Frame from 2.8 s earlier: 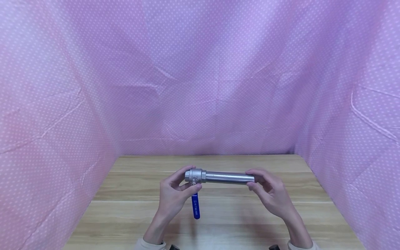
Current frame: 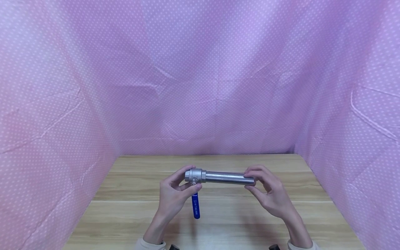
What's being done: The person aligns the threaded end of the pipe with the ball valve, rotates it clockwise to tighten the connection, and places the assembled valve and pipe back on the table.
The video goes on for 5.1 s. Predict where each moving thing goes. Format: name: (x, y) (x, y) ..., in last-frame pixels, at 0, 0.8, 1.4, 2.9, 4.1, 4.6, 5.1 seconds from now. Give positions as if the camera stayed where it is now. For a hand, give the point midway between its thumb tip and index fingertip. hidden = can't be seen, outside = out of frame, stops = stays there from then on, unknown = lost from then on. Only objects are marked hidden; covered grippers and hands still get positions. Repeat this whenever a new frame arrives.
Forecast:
steel ball valve with blue handle: (196, 176) (196, 176) (196, 176) (197, 182) (199, 190) (200, 194) (200, 197)
threaded steel pipe: (231, 178) (231, 178) (231, 179) (228, 182) (225, 189) (225, 194) (225, 197)
left hand: (196, 178) (197, 178) (197, 179) (197, 185) (199, 194) (201, 199) (200, 200)
right hand: (245, 185) (246, 184) (246, 184) (241, 186) (237, 193) (236, 197) (235, 200)

